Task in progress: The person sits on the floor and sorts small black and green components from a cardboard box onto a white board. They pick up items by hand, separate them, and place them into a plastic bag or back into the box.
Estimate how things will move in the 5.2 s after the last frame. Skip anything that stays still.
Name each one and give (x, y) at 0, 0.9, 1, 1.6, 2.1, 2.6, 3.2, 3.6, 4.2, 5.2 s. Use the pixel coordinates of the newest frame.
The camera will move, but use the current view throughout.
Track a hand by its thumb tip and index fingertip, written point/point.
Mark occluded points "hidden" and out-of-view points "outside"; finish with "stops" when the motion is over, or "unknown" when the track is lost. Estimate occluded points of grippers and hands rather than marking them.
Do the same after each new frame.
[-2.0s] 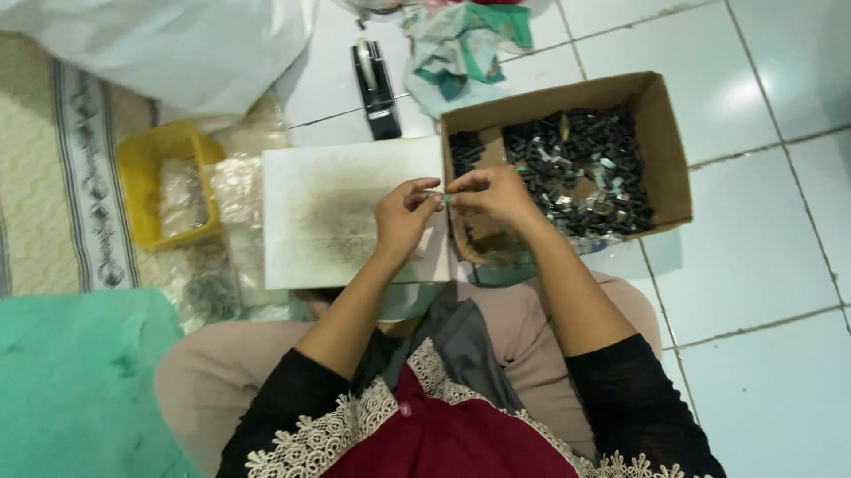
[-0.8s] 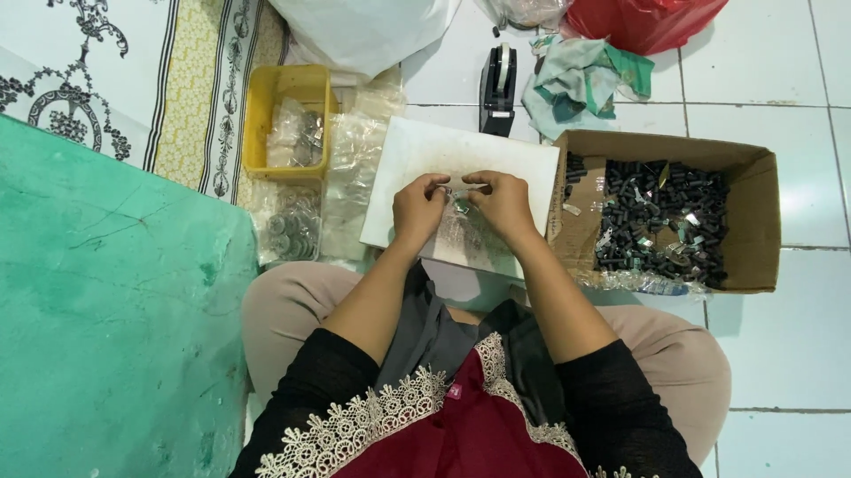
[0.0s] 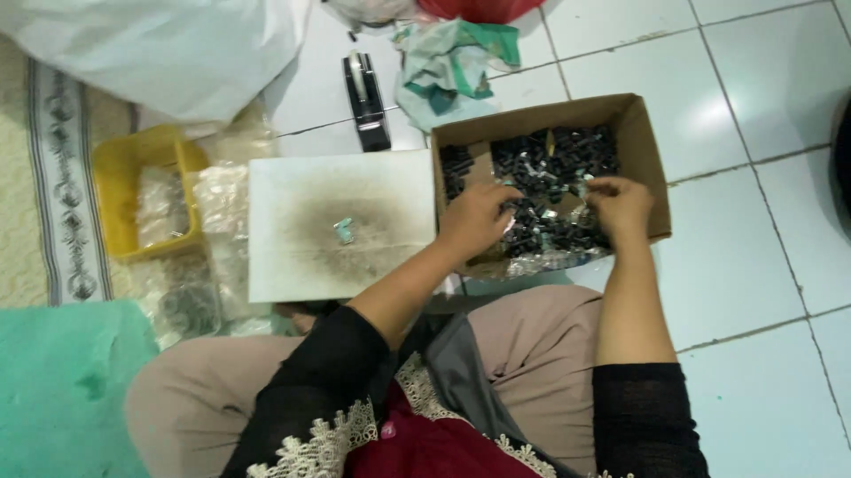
small green and silver metal tags: hidden hidden hidden (548, 208) (551, 214) (538, 203) (384, 234) (339, 223) (339, 216) (333, 216)
left hand: (509, 212)/(519, 195) (542, 216)/(549, 209) (543, 217)/(550, 210) (548, 200)/(543, 198) (554, 200)/(550, 197) (537, 190)/(532, 185) (369, 243)/(365, 231) (313, 236)/(310, 227) (297, 222)/(301, 213) (514, 217)/(522, 211)
right hand: (585, 198)/(588, 185) (573, 218)/(572, 213) (573, 221)/(570, 215) (572, 210)/(576, 204) (563, 205)/(565, 198) (548, 199)/(551, 190) (382, 244)/(386, 230) (326, 235)/(334, 223) (338, 219)/(333, 208) (559, 203)/(558, 191)

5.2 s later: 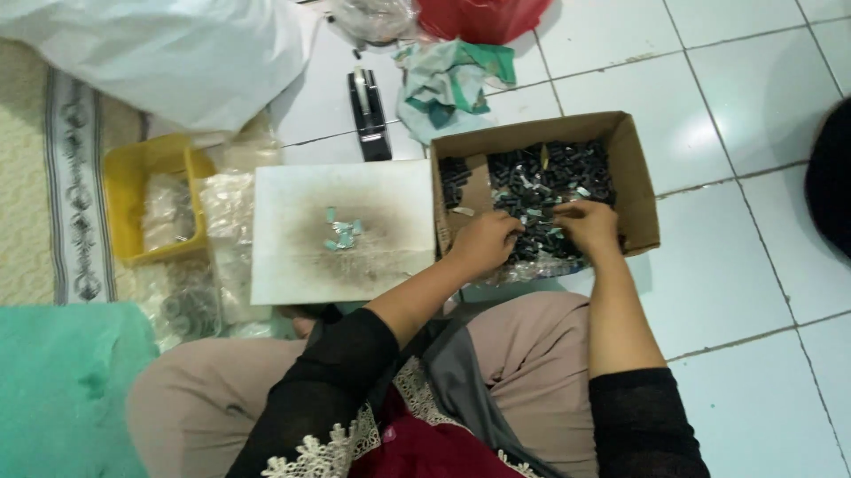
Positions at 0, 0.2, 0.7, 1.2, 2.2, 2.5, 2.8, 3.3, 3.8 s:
small green and silver metal tags: hidden hidden hidden hidden hidden hidden (563, 220) (543, 206) (538, 204)
left hand: (514, 232)/(521, 226) (524, 220)/(526, 217) (521, 221)/(515, 221) (517, 217)/(514, 218) (524, 224)/(527, 218) (533, 226)/(524, 217) (532, 227)/(528, 225) (537, 202)/(538, 192) (542, 208)/(538, 195)
right hand: (557, 219)/(555, 209) (544, 211)/(539, 202) (535, 214)/(536, 210) (548, 212)/(549, 210) (542, 214)/(546, 207) (552, 212)/(556, 204) (560, 211)/(568, 204) (545, 208)/(547, 197) (551, 212)/(559, 210)

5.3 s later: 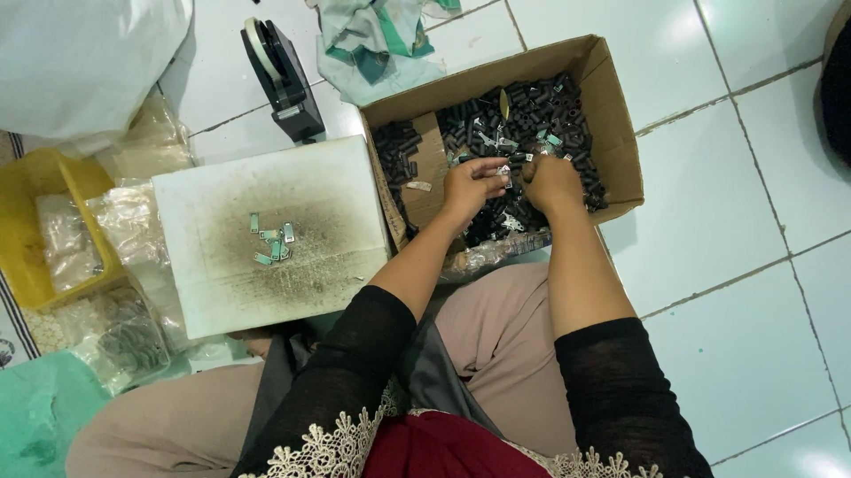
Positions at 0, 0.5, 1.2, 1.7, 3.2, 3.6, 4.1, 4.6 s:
small green and silver metal tags: (505, 174) (505, 172) (476, 178) (292, 257) (267, 249) stops
left hand: (508, 177)/(503, 158) (507, 176)/(501, 157) (475, 182)/(465, 163) (282, 282)/(272, 262) (402, 241)/(408, 226) (500, 204)/(510, 194) (507, 195)/(513, 189) (510, 195)/(510, 190)
right hand: (529, 186)/(528, 176) (517, 198)/(521, 190) (477, 190)/(485, 161) (287, 283)/(287, 264) (542, 179)/(539, 163) (536, 194)/(530, 180) (530, 202)/(529, 196) (522, 195)/(524, 192)

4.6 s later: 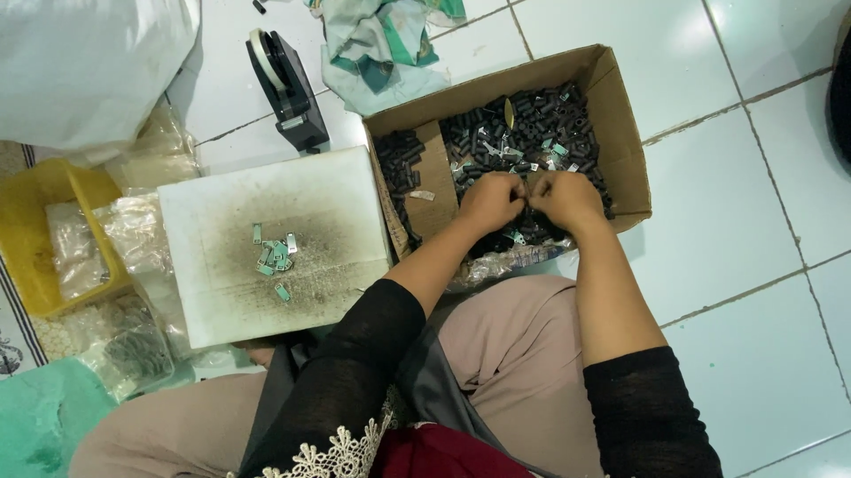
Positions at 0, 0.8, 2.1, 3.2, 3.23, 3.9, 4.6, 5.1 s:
small green and silver metal tags: hidden (518, 195) (509, 187) (483, 193) (479, 196) (299, 271) (268, 246) (267, 242)
left hand: (520, 201)/(521, 196) (522, 185)/(519, 174) (514, 189)/(515, 174) (482, 202)/(483, 178) (477, 205)/(477, 181) (277, 311)/(268, 281) (241, 272)/(231, 251) (213, 266)/(210, 247)
right hand: (533, 201)/(536, 198) (566, 172)/(563, 160) (543, 186)/(546, 179) (528, 179)/(532, 166) (522, 179)/(526, 166) (282, 301)/(281, 276) (228, 281)/(234, 258) (256, 253)/(248, 237)

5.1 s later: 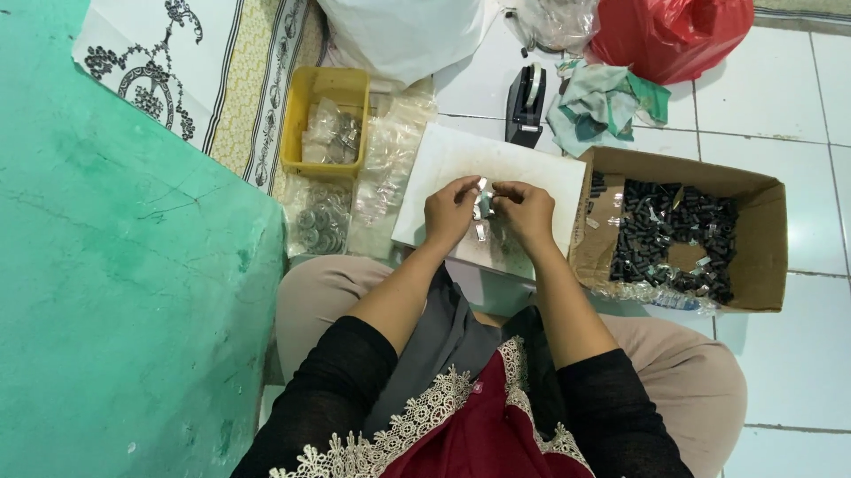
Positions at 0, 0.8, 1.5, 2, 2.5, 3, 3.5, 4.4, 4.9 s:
round silver metal disc: hidden hidden hidden (679, 236) (666, 213) stops
left hand: (473, 191)/(479, 178) (579, 227)/(598, 215) (658, 270)/(664, 263) (652, 273)/(653, 268) (647, 264)/(643, 263) (674, 267)/(671, 266) (670, 248)/(669, 248) (666, 249)/(662, 243) (658, 250)/(664, 243)
right hand: (495, 200)/(496, 186) (698, 242)/(699, 227) (679, 269)/(682, 265) (686, 246)/(688, 239) (687, 265)/(683, 273) (689, 272)/(685, 269) (703, 264)/(698, 261) (686, 260)/(690, 259) (684, 262)/(682, 261)

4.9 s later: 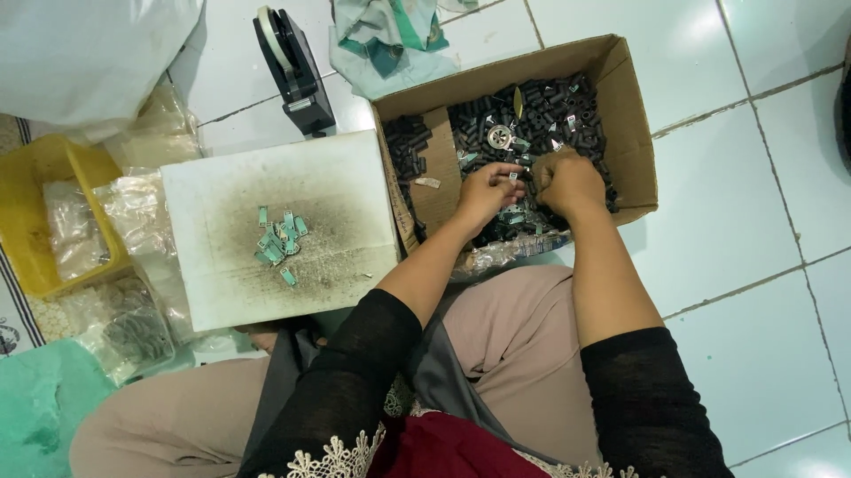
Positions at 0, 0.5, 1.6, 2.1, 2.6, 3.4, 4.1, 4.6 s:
right hand: (544, 187)/(544, 184) (528, 181)/(529, 165) (538, 188)/(539, 174) (547, 191)/(543, 191) (544, 193)/(540, 185) (534, 192)/(540, 185) (543, 182)/(543, 182) (531, 181)/(532, 168)

